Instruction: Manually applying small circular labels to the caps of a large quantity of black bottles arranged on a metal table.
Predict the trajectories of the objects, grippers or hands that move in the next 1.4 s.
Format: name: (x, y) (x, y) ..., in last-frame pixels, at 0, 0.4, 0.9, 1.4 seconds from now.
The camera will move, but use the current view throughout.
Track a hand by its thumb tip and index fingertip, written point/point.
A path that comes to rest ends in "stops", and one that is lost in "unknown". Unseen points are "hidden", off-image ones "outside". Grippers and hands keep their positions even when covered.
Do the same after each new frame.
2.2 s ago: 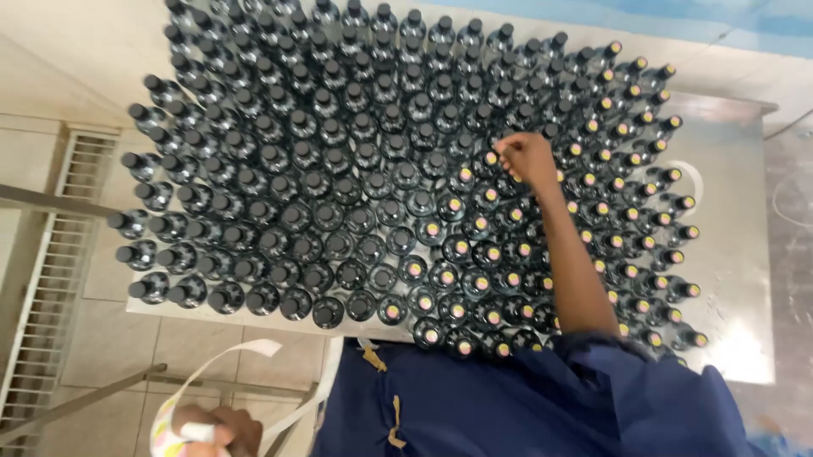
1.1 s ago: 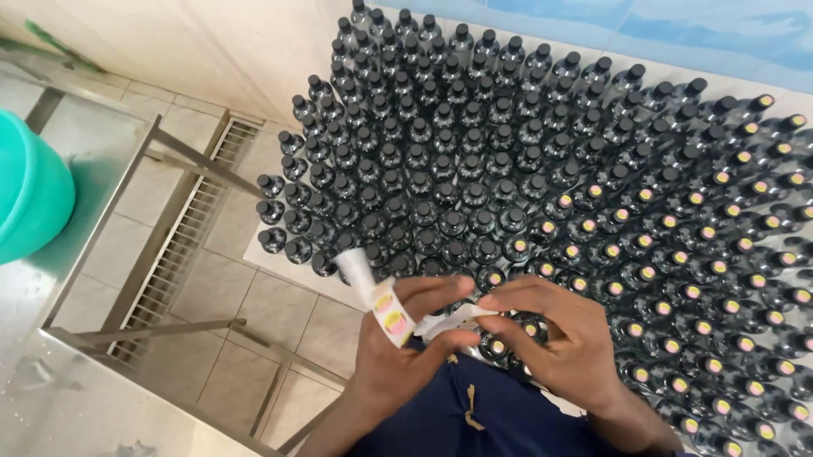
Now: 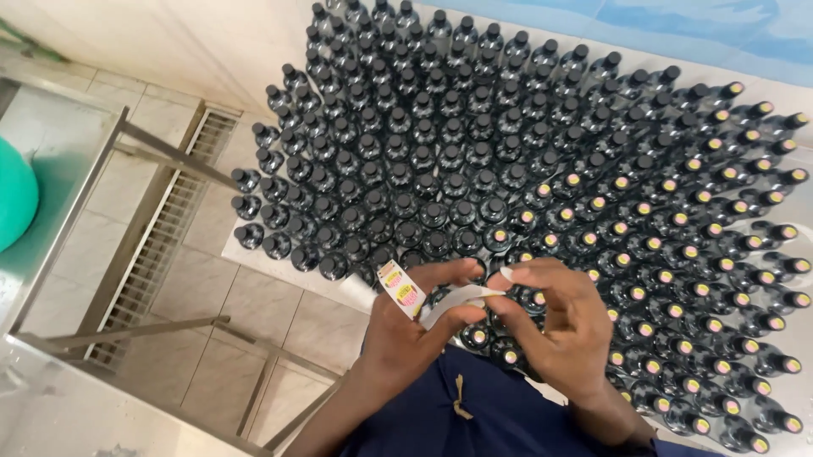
white backing strip of round labels: (406, 292) (421, 282) (424, 275) (442, 273)
left hand: (476, 310)/(472, 272) (478, 292)/(469, 287) (485, 297)/(479, 269) (489, 282)/(486, 282)
right hand: (493, 304)/(514, 277) (499, 288)/(530, 251) (505, 294)/(557, 230) (516, 280)/(555, 237)

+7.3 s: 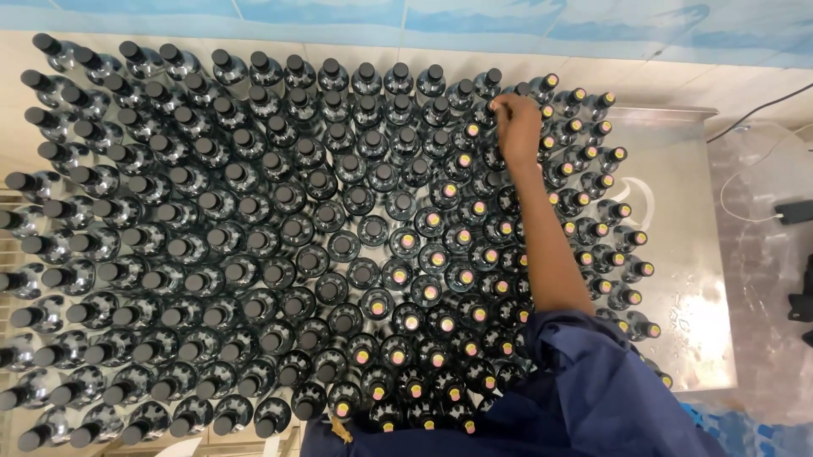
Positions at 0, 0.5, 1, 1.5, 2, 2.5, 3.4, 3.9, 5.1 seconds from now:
right hand: (498, 100)/(494, 103) (496, 97)/(495, 108) (417, 372)/(403, 356) outside outside outside outside outside outside

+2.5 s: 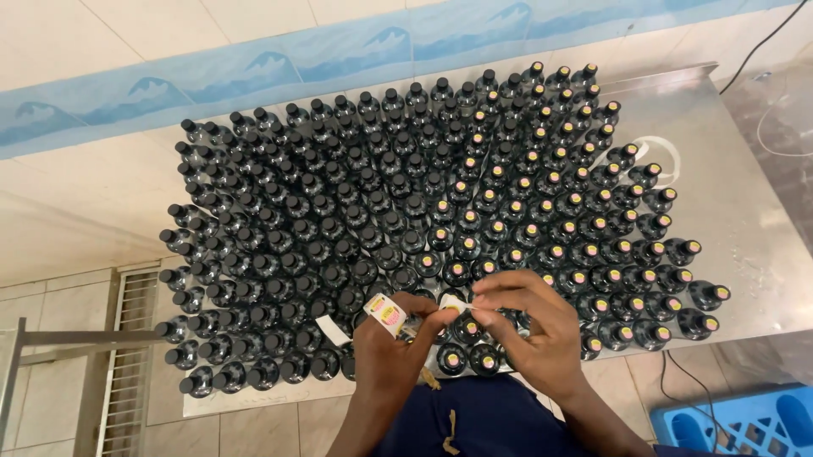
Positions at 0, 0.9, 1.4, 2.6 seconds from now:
white backing strip of round labels: (387, 315) (403, 306) (409, 314) (428, 301)
left hand: (450, 314)/(436, 312) (462, 313)/(450, 308) (482, 334)/(451, 330) (475, 310)/(465, 311)
right hand: (477, 313)/(473, 305) (478, 312)/(488, 292) (490, 323)/(503, 270) (487, 303)/(514, 260)

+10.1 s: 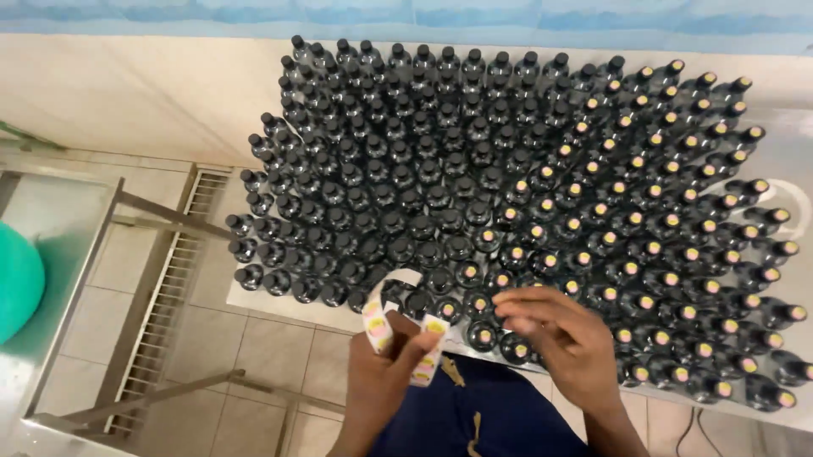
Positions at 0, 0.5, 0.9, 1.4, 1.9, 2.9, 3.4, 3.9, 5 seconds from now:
white backing strip of round labels: (380, 328) (380, 371) (355, 386) (349, 385) (371, 382) (409, 349) (401, 336) (405, 341) (363, 371)
left hand: (433, 328)/(412, 347) (440, 400)/(433, 367) (408, 392)/(411, 385) (394, 394)/(399, 384) (409, 388)/(419, 377) (464, 368)/(465, 343) (462, 354)/(449, 355) (475, 372)/(445, 371) (428, 388)/(407, 390)
right hand: (514, 316)/(496, 311) (451, 389)/(444, 375) (422, 394)/(416, 383) (411, 399)/(408, 385) (428, 395)/(428, 385) (483, 366)/(491, 348) (479, 346)/(494, 329) (481, 364)/(503, 310) (433, 374)/(446, 324)

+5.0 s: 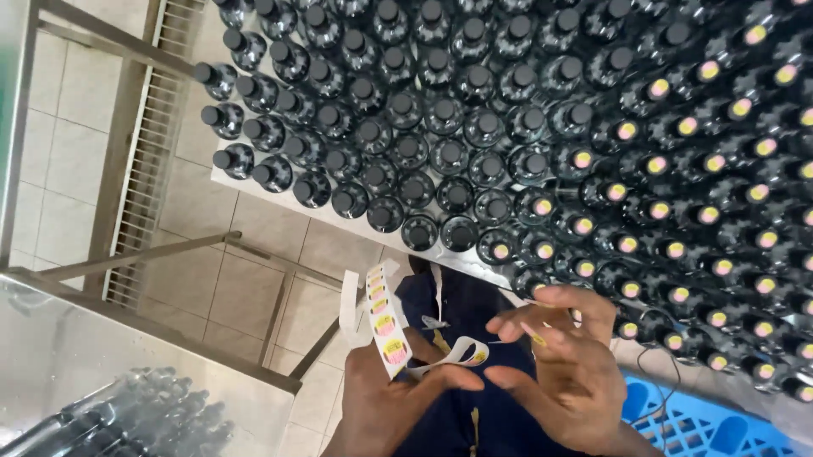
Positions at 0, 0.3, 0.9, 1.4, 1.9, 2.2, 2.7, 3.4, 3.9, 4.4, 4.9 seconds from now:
white backing strip of round labels: (390, 336) (406, 328) (419, 325) (363, 330) (357, 311) (341, 304) (330, 326) (320, 343) (339, 321) (301, 342) (278, 342)
round yellow and pink sticker: hidden hidden (487, 350) (429, 347) (478, 247) (460, 241) (458, 236) stops
left hand: (478, 377)/(447, 370) (483, 382)/(459, 360) (469, 357)/(471, 353) (419, 353)/(421, 348) (413, 325)/(400, 332) (397, 325)/(387, 329) (381, 334)/(372, 341) (373, 348)/(362, 355) (392, 334)/(383, 340) (355, 352)/(348, 355) (336, 340)/(329, 350)
right hand: (493, 372)/(544, 336) (490, 355)/(540, 326) (496, 358)/(533, 318) (440, 346)/(448, 313) (483, 247)/(504, 209) (467, 230)/(476, 199) (461, 233)/(463, 207) (499, 205)/(511, 183) (499, 205)/(497, 182) (508, 188)/(531, 154) (538, 153)/(562, 122)

